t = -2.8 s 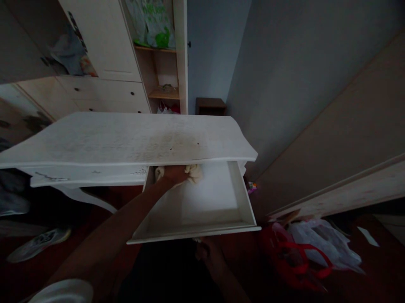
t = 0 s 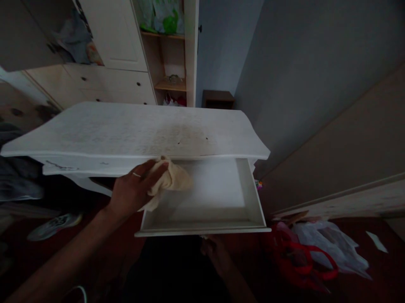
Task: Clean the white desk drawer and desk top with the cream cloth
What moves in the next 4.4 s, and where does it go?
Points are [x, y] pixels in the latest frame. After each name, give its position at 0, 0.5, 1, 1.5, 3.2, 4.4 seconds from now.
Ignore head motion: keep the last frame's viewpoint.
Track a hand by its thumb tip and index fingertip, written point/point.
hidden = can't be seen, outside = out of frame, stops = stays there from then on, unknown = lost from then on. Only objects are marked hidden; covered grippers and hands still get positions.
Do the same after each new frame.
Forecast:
cream cloth: [167, 179] [152, 217] [231, 225] [246, 183] [165, 133] [165, 133]
white desk drawer: [204, 200] [200, 200] [196, 199] [197, 200] [203, 199] [206, 182]
left hand: [155, 183]/[166, 165] [147, 206]/[159, 188] [231, 228]/[243, 209] [246, 181]/[256, 167] [128, 125]/[130, 131] [133, 131]/[133, 130]

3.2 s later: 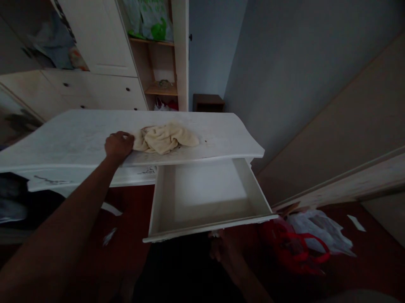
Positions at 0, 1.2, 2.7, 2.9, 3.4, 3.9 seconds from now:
cream cloth: [165, 138] [165, 138] [165, 138] [165, 138] [173, 137] [216, 132]
white desk drawer: [208, 200] [209, 183] [204, 168] stops
left hand: [126, 133]/[127, 139] [132, 139]/[131, 138] [130, 139]/[130, 138] [128, 138]/[129, 138] [153, 131]/[150, 130] [216, 131]/[207, 123]
right hand: [219, 229]/[209, 238] [215, 193]/[209, 199] [223, 127]/[225, 135] [222, 124]/[224, 131] [224, 127]/[223, 132] [233, 119]/[229, 125]

